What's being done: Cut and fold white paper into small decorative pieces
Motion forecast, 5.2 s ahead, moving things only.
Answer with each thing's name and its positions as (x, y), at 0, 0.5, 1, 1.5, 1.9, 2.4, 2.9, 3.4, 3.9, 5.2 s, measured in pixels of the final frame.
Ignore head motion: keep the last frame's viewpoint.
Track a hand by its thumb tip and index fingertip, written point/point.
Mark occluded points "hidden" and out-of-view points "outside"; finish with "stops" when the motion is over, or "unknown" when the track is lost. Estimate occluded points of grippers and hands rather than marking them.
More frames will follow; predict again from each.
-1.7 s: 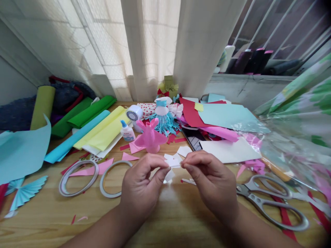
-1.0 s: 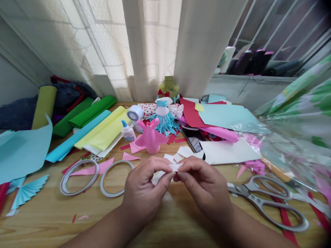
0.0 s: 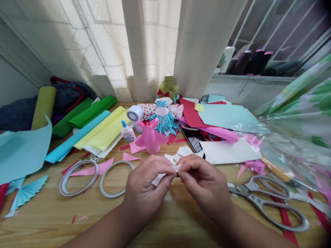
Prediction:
left hand: (172, 174)/(178, 175) (171, 174)/(175, 177) (170, 174)/(175, 177) (168, 176)/(172, 180) (169, 171)/(174, 170) (169, 169)/(173, 167) (167, 170)/(171, 172) (167, 172)/(172, 172) (172, 172)/(176, 166) (168, 173)/(164, 173)
right hand: (182, 173)/(182, 175) (181, 173)/(180, 177) (181, 173)/(181, 175) (181, 173)/(181, 176) (181, 170)/(177, 169) (181, 168)/(176, 167) (182, 168)/(178, 170) (179, 171)/(176, 174) (180, 170)/(180, 174) (181, 176)/(182, 167)

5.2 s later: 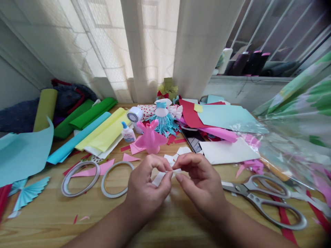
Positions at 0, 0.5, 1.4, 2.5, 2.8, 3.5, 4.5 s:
small folded white paper piece: (176, 172) (177, 171) (176, 170) (171, 173) (170, 168) (172, 167) (173, 164)
left hand: (168, 173)/(164, 173) (170, 170)/(161, 174) (175, 171)/(167, 168) (173, 172)/(169, 169) (168, 166)/(167, 166) (173, 165)/(171, 172) (171, 163)/(171, 167)
right hand: (180, 175)/(181, 166) (182, 173)/(177, 163) (180, 175)/(177, 167) (176, 176)/(169, 174) (177, 171)/(171, 171) (179, 166)/(176, 171) (182, 166)/(179, 172)

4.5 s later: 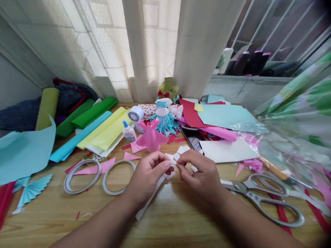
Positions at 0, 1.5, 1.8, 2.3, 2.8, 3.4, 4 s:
left hand: (171, 161)/(171, 165) (175, 164)/(171, 170) (171, 164)/(169, 168) (176, 168)/(175, 164) (174, 168)/(173, 174) (176, 170)/(173, 177) (173, 162)/(174, 176)
right hand: (182, 164)/(179, 170) (177, 168)/(176, 170) (179, 169)/(175, 162) (175, 166)/(174, 166) (178, 166)/(178, 167) (180, 167)/(181, 170) (181, 171)/(175, 174)

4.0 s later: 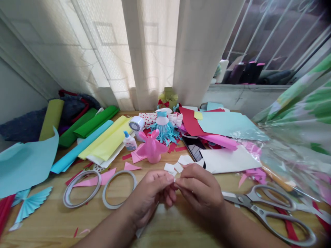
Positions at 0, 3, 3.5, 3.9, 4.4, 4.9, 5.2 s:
small folded white paper piece: (174, 179) hidden hidden hidden (158, 165) (172, 172) (177, 173)
red polka-dot paper angel: (154, 120) (155, 108) (144, 94) (141, 98) (144, 98) stops
right hand: (181, 184)/(176, 187) (164, 91)/(165, 90) (136, 73)/(138, 72) (131, 78)/(134, 76) (162, 137)/(158, 139) (175, 171)/(179, 175) (174, 176)/(180, 182)

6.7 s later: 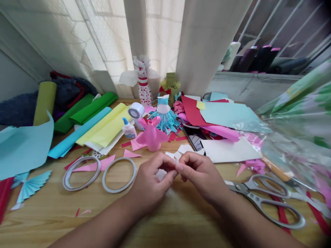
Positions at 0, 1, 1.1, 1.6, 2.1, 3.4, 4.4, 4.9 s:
small folded white paper piece: (176, 163) (174, 190) (174, 194) stops
long white paper strip: (161, 175) (161, 175) (170, 174) (155, 186) (166, 173) (174, 168) (171, 167) (170, 168)
left hand: (176, 169)/(176, 170) (168, 190)/(171, 199) (167, 181)/(168, 190) (174, 164)/(169, 171) (173, 163)/(169, 170) (175, 165)/(170, 173) (175, 167)/(175, 172) (175, 170)/(178, 175)
right hand: (176, 164)/(182, 172) (174, 172)/(173, 176) (175, 171)/(174, 175) (180, 164)/(176, 164) (179, 164)/(180, 153) (180, 175)/(182, 159) (181, 168)/(179, 169) (183, 166)/(178, 168)

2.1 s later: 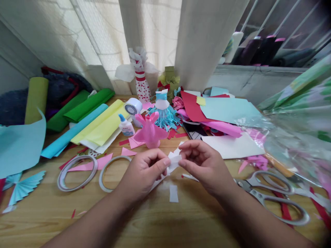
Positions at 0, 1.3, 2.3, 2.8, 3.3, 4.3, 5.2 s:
long white paper strip: (164, 174) (172, 168) (170, 166) (169, 167) (167, 169) (172, 165) (172, 165)
left hand: (173, 161)/(169, 169) (175, 164)/(169, 172) (175, 165)/(175, 171) (175, 168)/(178, 174) (176, 168)/(182, 172) (177, 167)/(179, 176) (178, 167)/(175, 176)
right hand: (180, 162)/(180, 151) (180, 174)/(183, 158) (181, 166)/(179, 168) (183, 165)/(178, 167) (182, 165)/(177, 167) (182, 167)/(176, 166) (181, 163)/(179, 166)

